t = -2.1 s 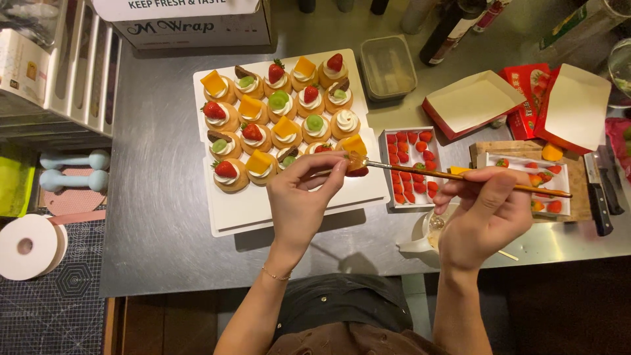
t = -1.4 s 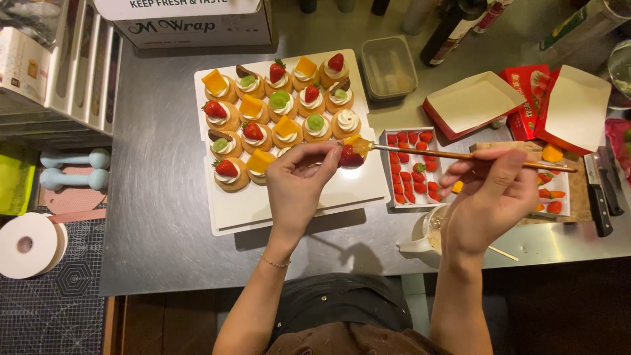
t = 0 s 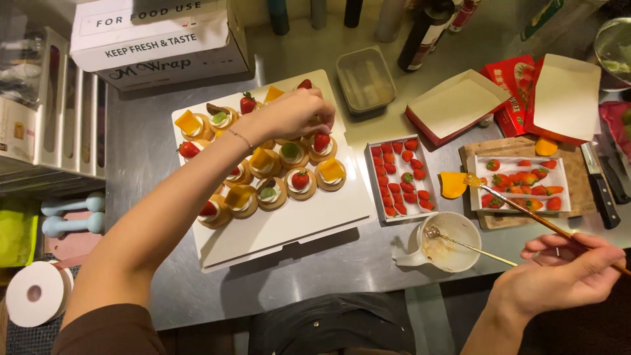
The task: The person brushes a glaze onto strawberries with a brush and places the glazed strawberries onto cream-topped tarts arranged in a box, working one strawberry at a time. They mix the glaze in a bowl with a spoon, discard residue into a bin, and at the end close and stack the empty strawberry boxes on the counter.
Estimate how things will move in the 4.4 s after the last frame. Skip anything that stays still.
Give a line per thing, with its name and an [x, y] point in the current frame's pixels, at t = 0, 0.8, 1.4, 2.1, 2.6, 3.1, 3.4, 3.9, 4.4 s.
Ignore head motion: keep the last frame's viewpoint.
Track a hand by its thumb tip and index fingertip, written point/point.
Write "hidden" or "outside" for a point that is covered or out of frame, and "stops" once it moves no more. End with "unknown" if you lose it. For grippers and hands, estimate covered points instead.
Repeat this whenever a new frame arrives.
wooden-handled glaze brush: [547, 224] [476, 234] [437, 238] [90, 254] [92, 225] [113, 218] stops
white glaze cup with handle: [450, 243] [450, 243] [415, 266] [112, 289] [115, 247] [121, 233] stops
thin metal spoon: [469, 248] [469, 248] [444, 260] [131, 254] [121, 223] [129, 207] stops
red strawberry box lid: [457, 106] [457, 106] [473, 113] [512, 105] [558, 216] [624, 247] outside outside [497, 267]
white tray of red strawberries: [401, 178] [401, 178] [401, 178] [401, 178] [401, 178] [401, 178] [390, 185] [396, 186] [415, 208]
left hand: [327, 133]/[324, 128] [408, 236]/[414, 217] [400, 305]/[389, 302] [136, 329]/[133, 334] [139, 267]/[137, 274] unknown
right hand: [611, 257]/[570, 247] [496, 223]/[486, 226] [459, 152]/[462, 134] [506, 146]/[533, 125] [580, 255]/[611, 250] outside outside outside [534, 248]/[511, 219]

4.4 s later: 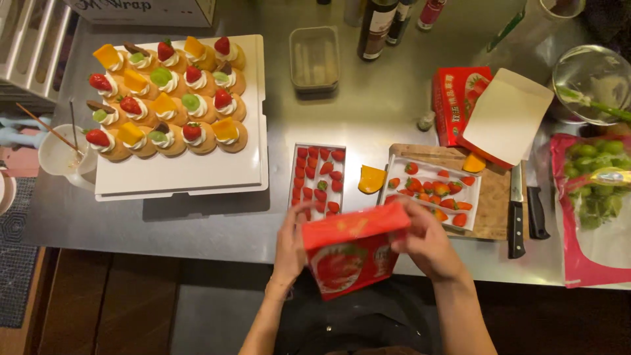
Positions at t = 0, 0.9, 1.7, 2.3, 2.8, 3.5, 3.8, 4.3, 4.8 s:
red strawberry box lid: [355, 248] [325, 179] [314, 148] [306, 130] stops
red strawberry box lid: [506, 117] [506, 117] [506, 117] [504, 94] [384, 158] [425, 182] [427, 180] [421, 206] [425, 206]
white divided tray of leafy strawberries: [431, 192] [431, 192] [431, 192] [431, 192] [431, 192] [423, 204] [420, 209] hidden hidden
left hand: [297, 214]/[303, 202] [292, 208]/[292, 210] [323, 185]/[310, 159] [359, 165]/[354, 146] [364, 166]/[387, 163] [393, 184]/[375, 174] [384, 173]/[374, 176] [380, 198]/[371, 202] [384, 201]/[376, 203]
right hand: [395, 238]/[384, 206] [342, 162]/[356, 150] [425, 147]/[434, 129] [482, 169]/[497, 144] [399, 232]/[407, 202] [470, 183]/[476, 182] [475, 179]/[479, 179] [465, 220]/[462, 220] [474, 196]/[483, 199]

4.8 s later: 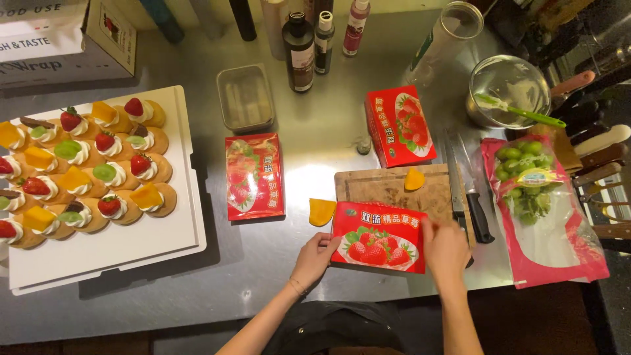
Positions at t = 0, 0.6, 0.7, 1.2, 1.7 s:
red strawberry box lid: [380, 237] [344, 206] [315, 193] [266, 181] [286, 215]
closed red strawberry box: [400, 126] [398, 125] [398, 124] [393, 111] [278, 166]
left hand: [338, 238]/[332, 240] [291, 197]/[294, 191] [265, 176]/[266, 170] [233, 144]/[225, 152] [241, 185]/[235, 183]
right hand: [424, 220]/[433, 221] [420, 134]/[423, 141] [421, 130]/[422, 134] [417, 120]/[415, 123] [304, 168]/[302, 166]

